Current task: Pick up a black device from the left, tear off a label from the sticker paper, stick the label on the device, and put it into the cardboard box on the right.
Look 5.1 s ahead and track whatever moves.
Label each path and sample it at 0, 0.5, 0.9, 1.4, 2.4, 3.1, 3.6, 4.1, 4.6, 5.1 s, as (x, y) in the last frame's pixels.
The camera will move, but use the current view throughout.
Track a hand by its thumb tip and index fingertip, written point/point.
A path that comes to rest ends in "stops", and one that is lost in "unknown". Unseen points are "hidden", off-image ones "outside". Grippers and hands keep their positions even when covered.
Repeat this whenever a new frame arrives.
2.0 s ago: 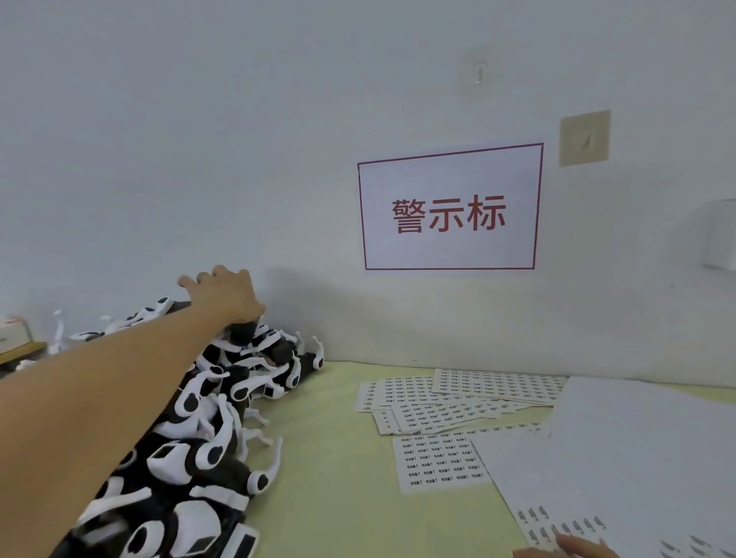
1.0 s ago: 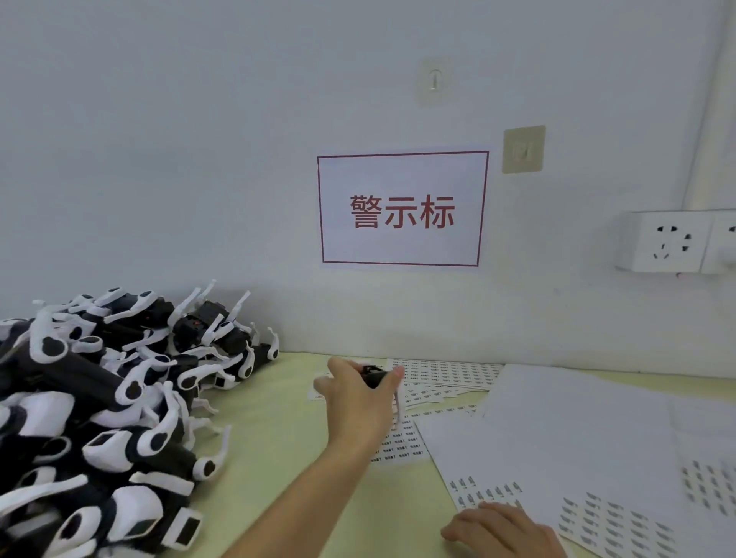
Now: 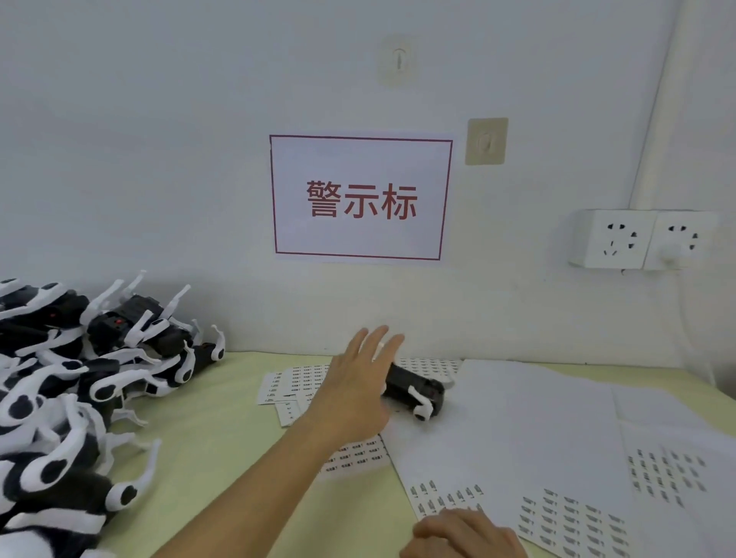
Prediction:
black and white robot dog toy: (405, 388) (394, 386) (334, 380) (321, 407) stops
narrow white sticker sheet: (431, 464) (431, 464) (431, 464) (431, 464) (457, 493) (486, 462) (492, 493) (497, 501) (496, 498) (473, 494)
small printed label: hidden hidden hidden hidden hidden hidden hidden hidden (493, 487) (415, 454)
left hand: (388, 400)/(402, 331) (388, 402)/(389, 372) (341, 382)/(338, 340) (416, 447)/(434, 397) (473, 532)/(470, 453) (476, 469)/(479, 450) (490, 482)/(493, 482) (492, 482)/(493, 485) (494, 481)/(493, 486) (434, 436)/(448, 453)
right hand: (364, 504)/(437, 516) (411, 544)/outside outside (413, 535)/(402, 522) (476, 513)/(503, 452) (497, 484)/(514, 440) (495, 488)/(523, 450) (488, 496)/(516, 464) (488, 498)/(516, 463) (495, 493)/(506, 449)

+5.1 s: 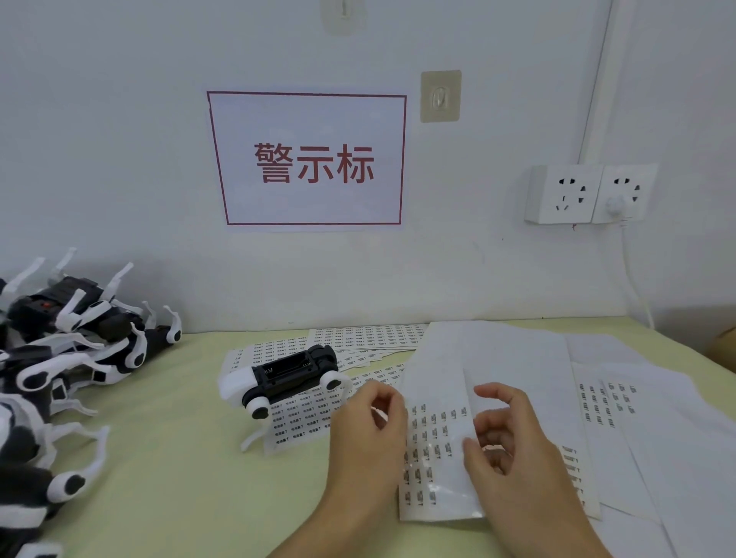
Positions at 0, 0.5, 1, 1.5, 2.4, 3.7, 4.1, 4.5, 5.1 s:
black and white robot dog toy: (285, 376) (285, 376) (285, 376) (285, 376) (285, 376) (352, 394) (341, 392) (343, 399) (345, 399)
small printed label: (381, 412) (420, 406) (440, 410) (450, 413) (454, 423) (455, 435) (445, 437) (383, 380) (360, 369)
left hand: (399, 393)/(413, 407) (416, 397)/(421, 415) (419, 407)/(439, 407) (444, 421)/(449, 427) (439, 417)/(448, 433) (376, 388)/(362, 336) (366, 380)/(344, 334) (369, 389)/(355, 335) (373, 390)/(361, 334)
right hand: (458, 440)/(466, 396) (429, 477)/(404, 407) (452, 447)/(433, 420) (455, 440)/(448, 422) (454, 431)/(454, 440) (456, 443)/(457, 459) (448, 432)/(445, 443) (387, 374)/(383, 385) (355, 358)/(358, 366)

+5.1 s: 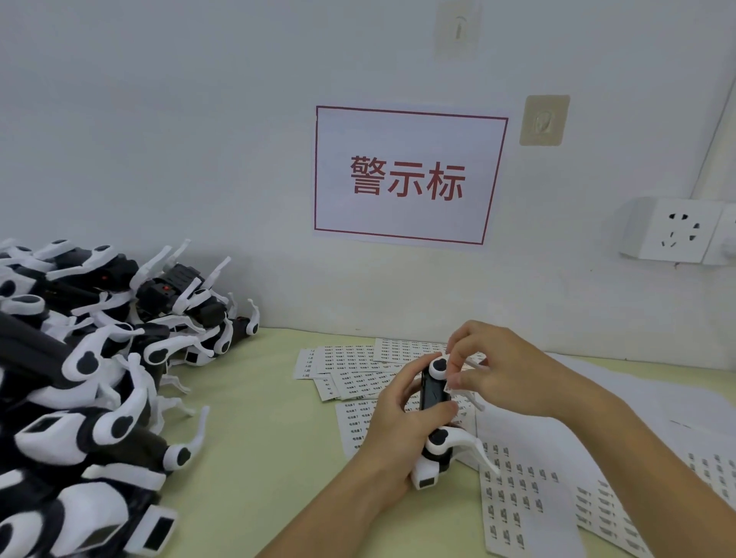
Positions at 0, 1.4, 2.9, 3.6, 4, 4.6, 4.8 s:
left hand: (463, 412)/(451, 353) (454, 406)/(456, 354) (438, 403)/(444, 353) (448, 389)/(442, 349) (443, 389)/(445, 350) (450, 384)/(443, 345) (447, 392)/(444, 347)
right hand: (441, 376)/(448, 385) (435, 379)/(443, 382) (431, 378)/(438, 386) (430, 378)/(437, 385) (427, 378)/(439, 381) (432, 365)/(439, 363) (427, 375)/(464, 359)

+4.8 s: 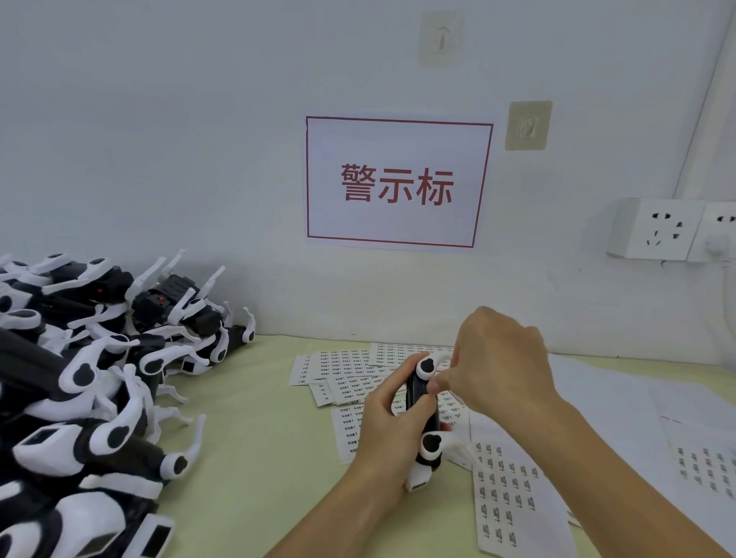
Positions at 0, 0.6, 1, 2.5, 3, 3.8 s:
black and white robot dog toy: (424, 420) (418, 418) (416, 417) (415, 417) (416, 418) (423, 354)
small printed label: (429, 389) (422, 388) (418, 388) (417, 389) (417, 390) (437, 341)
left hand: (439, 395)/(435, 350) (421, 385)/(420, 354) (420, 375)/(423, 351) (427, 397)/(426, 354) (421, 400)/(431, 360) (406, 364)/(403, 365)
right hand: (420, 378)/(455, 361) (439, 389)/(457, 357) (411, 383)/(419, 365) (426, 386)/(417, 378) (432, 382)/(416, 377) (457, 313)/(445, 317)

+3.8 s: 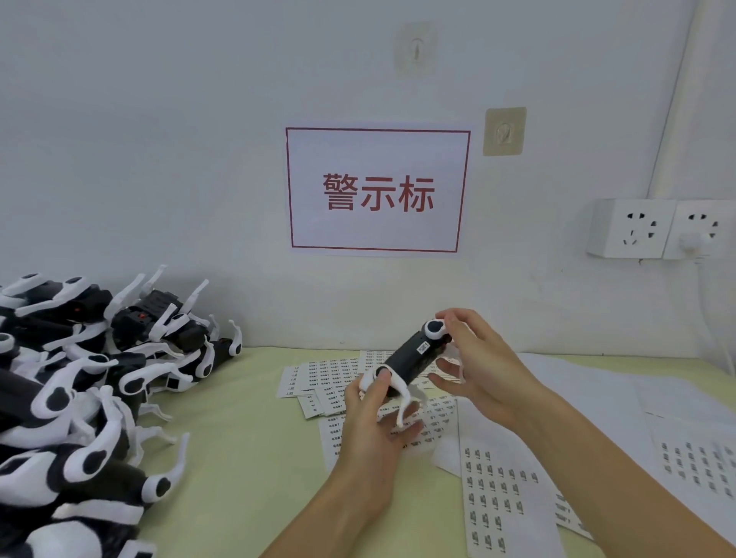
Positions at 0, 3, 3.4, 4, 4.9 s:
right hand: (441, 318)/(429, 323) outside (726, 403)/(693, 396) unknown

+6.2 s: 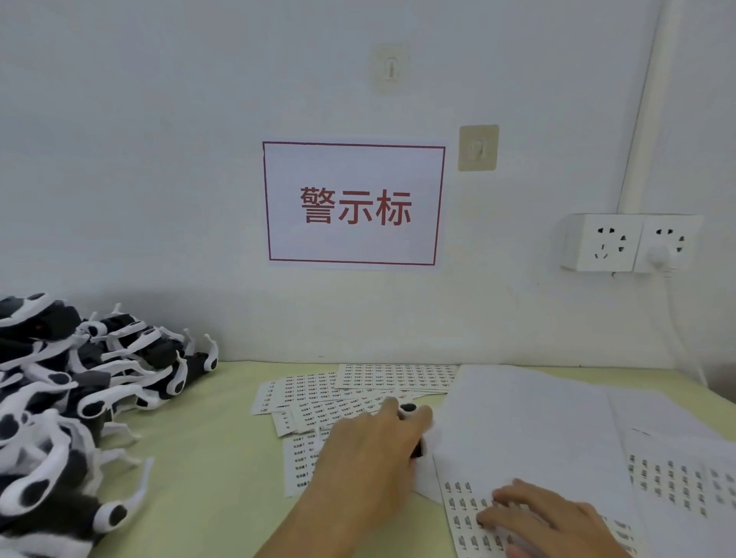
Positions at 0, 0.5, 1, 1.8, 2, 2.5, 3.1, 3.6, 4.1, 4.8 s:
black and white robot dog toy: (405, 437) (354, 398) (340, 399) stops
narrow white sticker sheet: (477, 487) (477, 487) (477, 487) (507, 511) (517, 515) (534, 491) (547, 495) (545, 511) (544, 509) (513, 500)
small printed label: hidden hidden hidden hidden hidden (563, 458) (555, 466) hidden hidden (475, 434)
left hand: (410, 436)/(426, 405) (348, 369)/(332, 366) (348, 348)/(323, 326) outside/(539, 475) (530, 534)/(502, 442) (555, 478)/(553, 461) (557, 488)/(556, 474) (526, 498)/(539, 509) (521, 520)/(529, 514) (467, 431)/(477, 435)
right hand: (497, 508)/(480, 510) (485, 515)/(471, 509) (502, 548)/(471, 543) (534, 517)/(537, 445) (545, 512)/(545, 443) (556, 475)/(545, 467) (551, 477)/(546, 487) (545, 490)/(539, 497) (542, 490)/(533, 496) (543, 489)/(537, 490)

